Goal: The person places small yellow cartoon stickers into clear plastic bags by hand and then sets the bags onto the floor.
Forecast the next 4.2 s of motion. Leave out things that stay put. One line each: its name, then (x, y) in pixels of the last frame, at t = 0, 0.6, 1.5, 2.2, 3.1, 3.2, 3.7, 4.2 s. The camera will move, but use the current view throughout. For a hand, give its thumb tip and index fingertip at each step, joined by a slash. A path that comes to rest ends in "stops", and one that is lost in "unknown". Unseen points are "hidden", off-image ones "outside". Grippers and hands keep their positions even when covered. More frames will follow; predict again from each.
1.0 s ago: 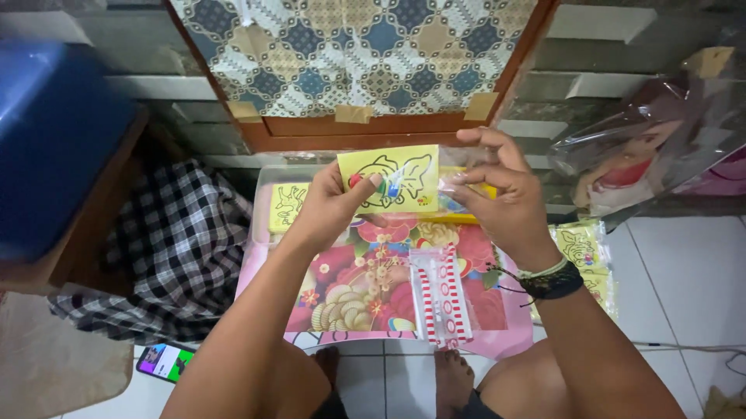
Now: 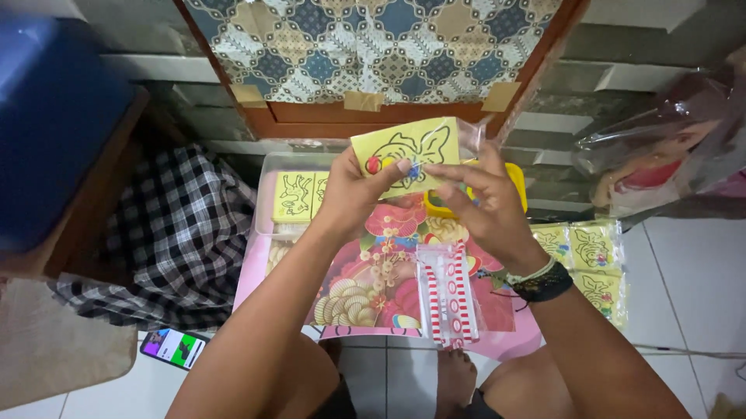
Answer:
yellow fish sticker in clear plastic bag: (407, 159) (399, 145) (400, 214) (410, 213) (404, 202) (404, 208) (413, 218) (441, 205)
left hand: (404, 163)/(395, 152) (397, 150)/(385, 142) (403, 182)/(402, 176) (388, 174)/(401, 151) (398, 196)/(405, 175) (396, 198)/(402, 181) (398, 199)/(401, 188) (418, 184)/(416, 170)
right hand: (439, 187)/(427, 165) (467, 146)/(472, 136) (428, 178)/(426, 178) (451, 158)/(452, 141) (440, 196)/(438, 177) (440, 201)/(437, 185) (443, 191)/(443, 189) (471, 195)/(474, 188)

